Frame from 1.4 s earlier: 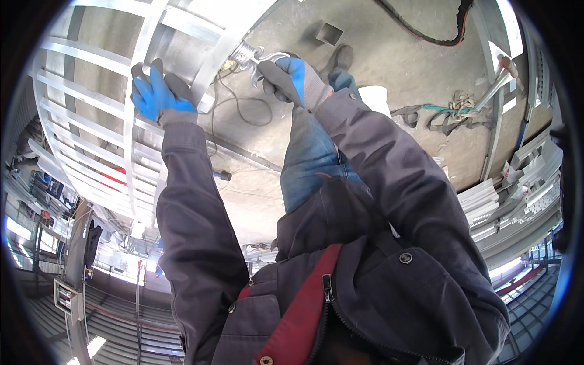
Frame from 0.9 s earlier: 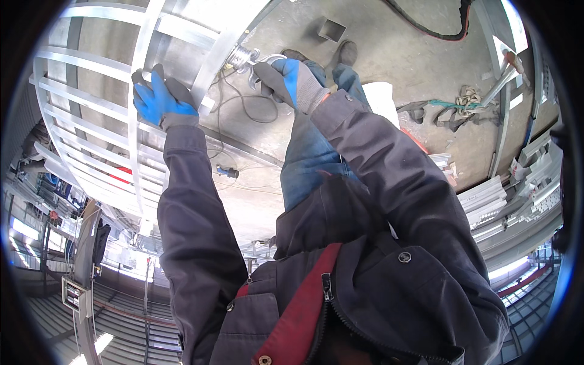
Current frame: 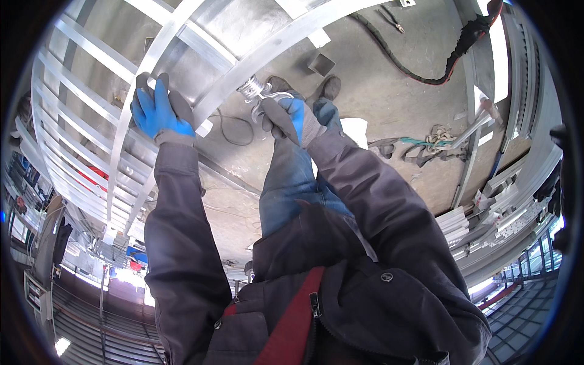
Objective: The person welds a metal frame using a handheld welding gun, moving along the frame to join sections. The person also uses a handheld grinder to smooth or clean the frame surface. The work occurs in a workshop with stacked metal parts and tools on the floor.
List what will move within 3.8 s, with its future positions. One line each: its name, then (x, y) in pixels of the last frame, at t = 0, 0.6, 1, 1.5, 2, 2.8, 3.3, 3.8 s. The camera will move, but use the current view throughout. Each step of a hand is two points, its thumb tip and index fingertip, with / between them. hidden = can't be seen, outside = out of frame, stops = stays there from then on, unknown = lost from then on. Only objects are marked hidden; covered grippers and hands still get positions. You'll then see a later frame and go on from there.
silver metal locking clamp: (256, 93) (268, 118) (356, 108) outside outside outside outside hidden
left hand: (175, 92)/(169, 76) (175, 92)/(169, 77) (175, 93)/(166, 79) (255, 152)/(243, 146) (362, 211)/(357, 204) (318, 188)/(304, 173) (314, 203)/(312, 195) (299, 208)/(308, 200)
right hand: (267, 102)/(262, 120) (275, 123)/(271, 135) (348, 122)/(350, 119) outside outside (455, 134)/(456, 132) (364, 70)/(372, 72) (254, 126)/(265, 109)

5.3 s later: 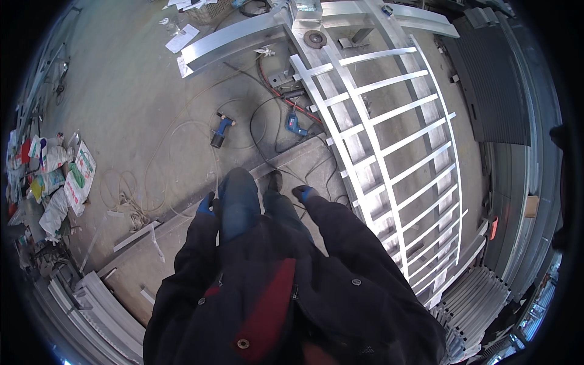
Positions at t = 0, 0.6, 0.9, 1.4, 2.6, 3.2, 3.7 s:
black corded angle grinder: (292, 94) (292, 94) (292, 94) (297, 87) hidden (235, 129) (258, 126)
left hand: (218, 199)/(214, 193) (228, 190)/(225, 177) (217, 190)/(216, 180) (220, 186)/(220, 178) (196, 125)/(199, 128) (202, 117)/(203, 126) (197, 134)/(202, 137)
right hand: (292, 191)/(296, 191) (278, 176)/(282, 179) (254, 155)/(260, 154) (254, 123)/(254, 127) (308, 179)/(300, 188) (215, 131)/(214, 155) (262, 113)/(259, 118)

